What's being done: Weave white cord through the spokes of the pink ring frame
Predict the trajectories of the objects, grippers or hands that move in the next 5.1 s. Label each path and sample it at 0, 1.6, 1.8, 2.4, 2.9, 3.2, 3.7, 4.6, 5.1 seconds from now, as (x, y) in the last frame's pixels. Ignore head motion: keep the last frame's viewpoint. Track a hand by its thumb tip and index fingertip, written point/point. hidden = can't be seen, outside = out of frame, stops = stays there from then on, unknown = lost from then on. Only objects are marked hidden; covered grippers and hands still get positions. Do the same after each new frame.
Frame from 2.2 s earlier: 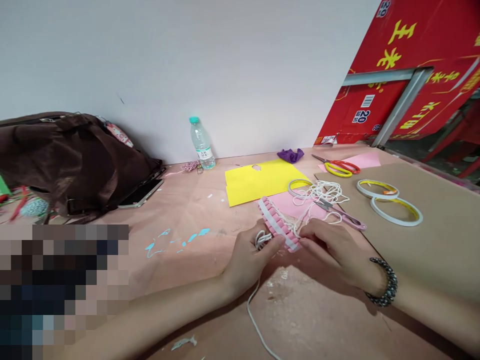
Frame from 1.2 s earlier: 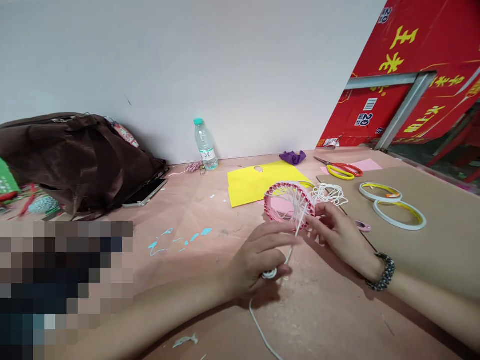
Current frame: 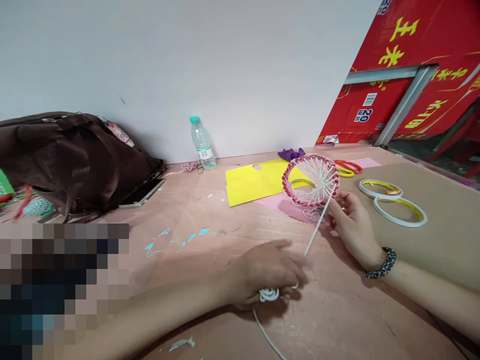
pink ring frame with white spokes: (311, 181) (315, 178) (315, 179) (314, 180) (310, 181) (308, 182) (309, 181) (286, 185) (276, 180)
long white cord: (269, 293) (274, 324) (274, 245) (271, 239) (275, 266) (277, 296) (259, 253) (266, 263) (265, 264)
left hand: (294, 293)/(292, 290) (299, 312)/(294, 311) (290, 260)/(284, 235) (286, 256)/(284, 246) (289, 268)/(280, 251) (290, 278)/(289, 279) (286, 269)/(283, 287) (273, 199)/(271, 193) (268, 195)/(266, 190)
right hand: (325, 196)/(329, 197) (330, 195)/(333, 196) (330, 195)/(334, 197) (329, 195)/(331, 195) (327, 197)/(329, 197) (325, 200)/(328, 198) (326, 195)/(330, 196) (299, 209)/(299, 201) (298, 257)/(298, 251)

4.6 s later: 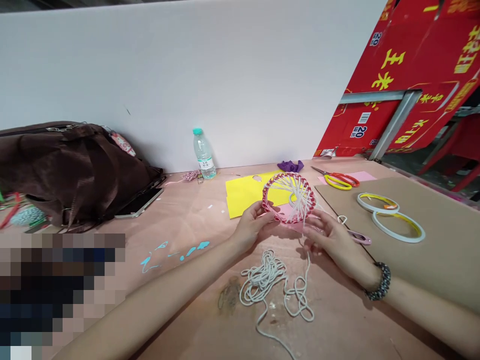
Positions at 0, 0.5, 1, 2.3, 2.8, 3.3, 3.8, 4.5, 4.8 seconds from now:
pink ring frame with white spokes: (289, 198) (279, 193) (280, 193) (279, 193) (281, 193) (289, 199) (284, 198) (262, 186) (251, 196)
left hand: (276, 213)/(274, 206) (271, 208)/(268, 203) (271, 209)/(268, 203) (270, 209)/(266, 202) (271, 209)/(267, 203) (277, 215)/(273, 206) (273, 211)/(271, 206) (257, 204)/(260, 202) (258, 207)/(259, 204)
right hand: (302, 224)/(302, 214) (303, 274)/(303, 268) (305, 233)/(312, 251) (303, 228)/(309, 244) (318, 213)/(332, 228) (335, 222)/(330, 233) (301, 299)/(287, 288) (293, 344)/(286, 332) (312, 246)/(310, 236)

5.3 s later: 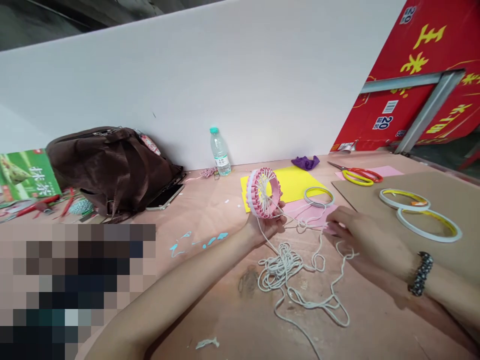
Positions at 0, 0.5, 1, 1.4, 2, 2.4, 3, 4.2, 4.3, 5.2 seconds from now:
pink ring frame with white spokes: (263, 193) (274, 195) (285, 186) (287, 181) (286, 191) (281, 210) (280, 210) (301, 199) (307, 189) (308, 188)
left hand: (274, 202)/(278, 197) (256, 193)/(264, 197) (270, 198)/(265, 191) (297, 212)/(295, 222) (262, 191)/(259, 206) (276, 199)/(270, 210) (269, 195)/(262, 212) (274, 206)/(279, 216) (265, 201)/(272, 214) (249, 193)/(244, 207)
right hand: (333, 220)/(334, 228) (282, 226)/(282, 221) (298, 203)/(298, 203) (300, 200)/(303, 199) (304, 210)/(300, 205) (290, 223)/(295, 221) (304, 214)/(297, 208) (310, 207)/(319, 213) (317, 200)/(320, 205) (319, 196)/(316, 199)

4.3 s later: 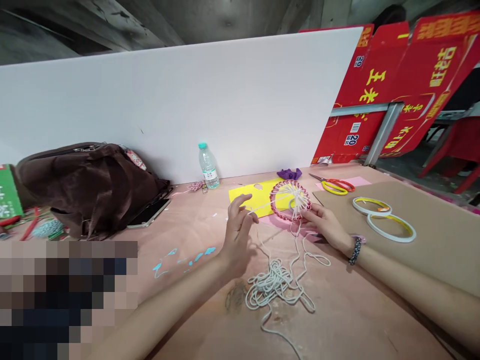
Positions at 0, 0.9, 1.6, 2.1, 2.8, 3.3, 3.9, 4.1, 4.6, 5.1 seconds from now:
pink ring frame with white spokes: (290, 201) (292, 200) (291, 196) (292, 195) (283, 209) (284, 208) (289, 203) (292, 201) (283, 213) (296, 189)
left hand: (251, 214)/(259, 226) (237, 207)/(233, 221) (274, 241)/(276, 248) (278, 238)/(281, 240) (277, 234)/(281, 234) (283, 253)/(285, 255) (281, 233)/(282, 227) (283, 240)/(285, 246) (280, 256)/(281, 260) (272, 227)/(274, 235)
right hand: (299, 211)/(303, 216) (301, 207)/(300, 210) (302, 206)/(300, 207) (301, 208)/(305, 203) (297, 217)/(298, 210) (297, 215)/(301, 213) (303, 214)/(305, 205) (307, 220)/(307, 215) (306, 229)/(302, 230) (306, 203)/(311, 198)

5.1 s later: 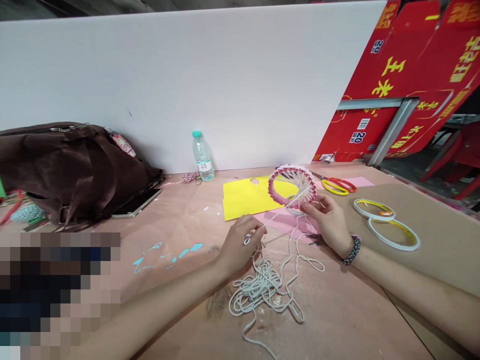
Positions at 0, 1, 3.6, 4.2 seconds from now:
pink ring frame with white spokes: (293, 187) (292, 186) (246, 189) (250, 189)
long white cord: (260, 287) (260, 289) (265, 290) (255, 297)
left hand: (264, 228)/(265, 237) (248, 213)/(257, 209) (247, 209)/(243, 209) (249, 210)/(249, 209)
right hand: (303, 204)/(308, 198) (307, 203)/(311, 196) (320, 285)/(324, 290) (289, 226)/(288, 232)

